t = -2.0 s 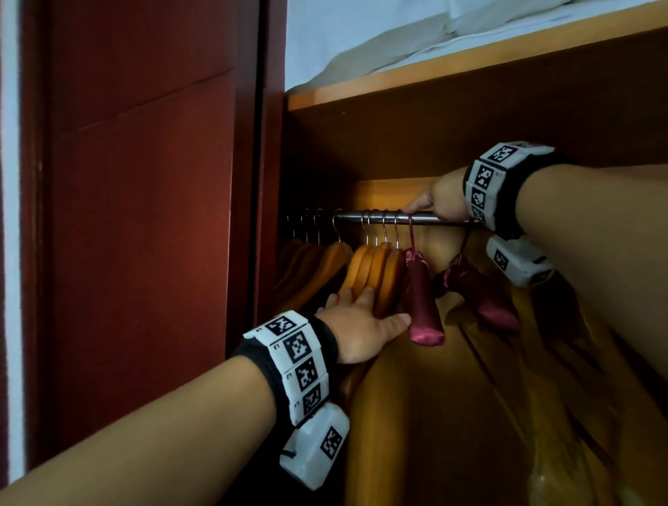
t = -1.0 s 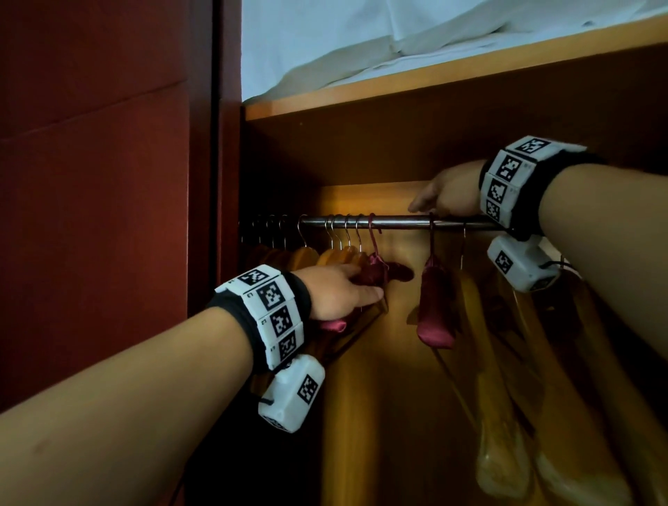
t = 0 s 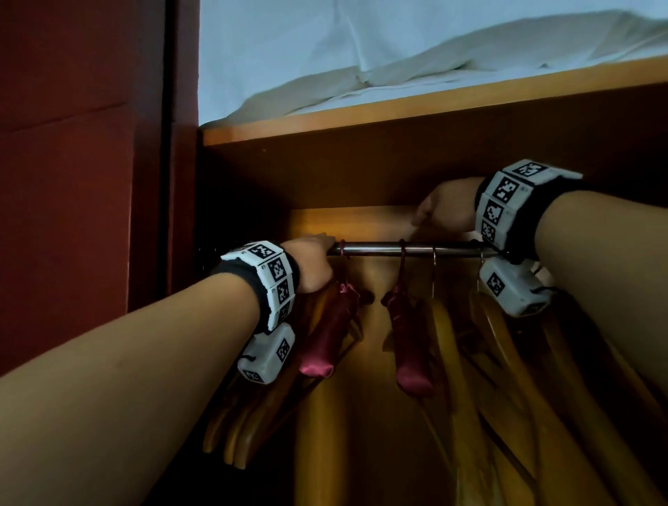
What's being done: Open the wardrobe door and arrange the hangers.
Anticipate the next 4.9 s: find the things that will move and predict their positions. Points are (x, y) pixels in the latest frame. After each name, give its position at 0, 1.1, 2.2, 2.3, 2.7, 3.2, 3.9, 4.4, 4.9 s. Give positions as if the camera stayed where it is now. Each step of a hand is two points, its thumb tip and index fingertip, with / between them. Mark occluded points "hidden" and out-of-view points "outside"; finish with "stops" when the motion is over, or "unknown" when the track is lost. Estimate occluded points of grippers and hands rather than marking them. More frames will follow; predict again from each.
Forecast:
pink padded satin hanger: (336, 318) (364, 317) (366, 329) (359, 329) (341, 318) (320, 324) (340, 321) stops
pink padded satin hanger: (407, 334) (407, 334) (407, 334) (407, 334) (407, 334) (360, 330) (390, 330) (411, 338) (403, 335)
wooden hanger: hidden (318, 330) (318, 330) (318, 330) (318, 330) (320, 302) (341, 304) (350, 328) (346, 322)
left hand: (330, 267)/(333, 245) (342, 263)/(369, 234) (336, 267)/(375, 237) (339, 266)/(373, 235) (300, 254)/(320, 228) (296, 268)/(334, 237) (304, 269)/(343, 238) (301, 273)/(347, 240) (300, 268)/(337, 233)
right hand: (433, 214)/(412, 223) (434, 233)/(401, 237) (431, 229)/(406, 234) (442, 225)/(410, 230) (404, 219)/(372, 223) (363, 235)/(329, 231) (410, 230)/(374, 231) (433, 230)/(391, 240) (432, 227)/(397, 234)

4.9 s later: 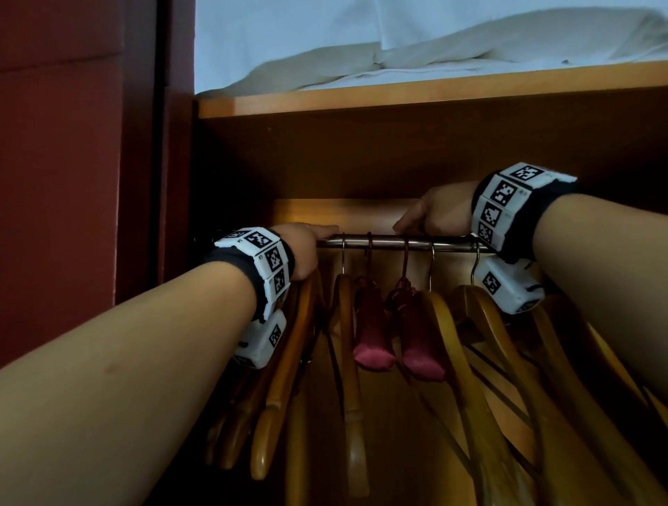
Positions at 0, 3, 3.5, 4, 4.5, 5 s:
left hand: (293, 262)/(331, 225) (261, 277)/(270, 221) (270, 267)/(247, 236) (290, 273)/(278, 223) (287, 275)/(300, 225) (290, 272)/(293, 224)
right hand: (432, 222)/(395, 228) (307, 236)/(299, 227) (331, 228)/(317, 221) (363, 231)/(344, 226) (399, 221)/(363, 227) (391, 233)/(351, 229)

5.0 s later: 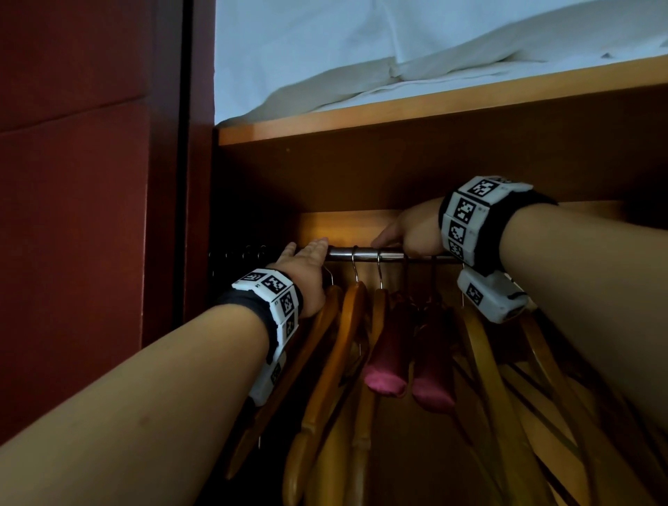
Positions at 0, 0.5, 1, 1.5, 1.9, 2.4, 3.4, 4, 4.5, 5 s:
pink padded satin hanger: (392, 342) (392, 342) (392, 342) (392, 342) (392, 342) (392, 342) (405, 345) (415, 348) (441, 343) (441, 343)
pink padded satin hanger: (432, 349) (432, 349) (432, 349) (432, 349) (432, 349) (432, 349) (442, 354) (449, 357) (475, 351) (485, 356)
wooden hanger: (375, 332) (372, 333) (372, 333) (372, 333) (372, 333) (372, 333) (384, 335) (393, 339) (401, 338) (401, 338)
wooden hanger: (345, 329) (345, 326) (344, 329) (344, 328) (345, 327) (348, 328) (347, 329) (356, 336) (372, 334) (357, 333)
wooden hanger with metal clips: (320, 327) (321, 329) (321, 329) (321, 329) (321, 329) (321, 329) (328, 332) (321, 344) stops
left hand: (314, 287)/(318, 238) (298, 305)/(316, 259) (299, 304)/(312, 258) (305, 298)/(304, 256) (313, 286)/(282, 253) (311, 291)/(291, 250) (302, 306)/(327, 246) (314, 305)/(353, 248) (321, 301)/(361, 246) (322, 301)/(365, 244)
right hand: (417, 246)/(376, 241) (399, 246)/(358, 246) (392, 246)/(353, 247) (393, 246)/(351, 245) (394, 249)/(352, 246) (394, 252)/(351, 245) (426, 250)/(379, 245) (431, 249)/(382, 241) (451, 249)/(436, 245) (472, 242)/(445, 236)

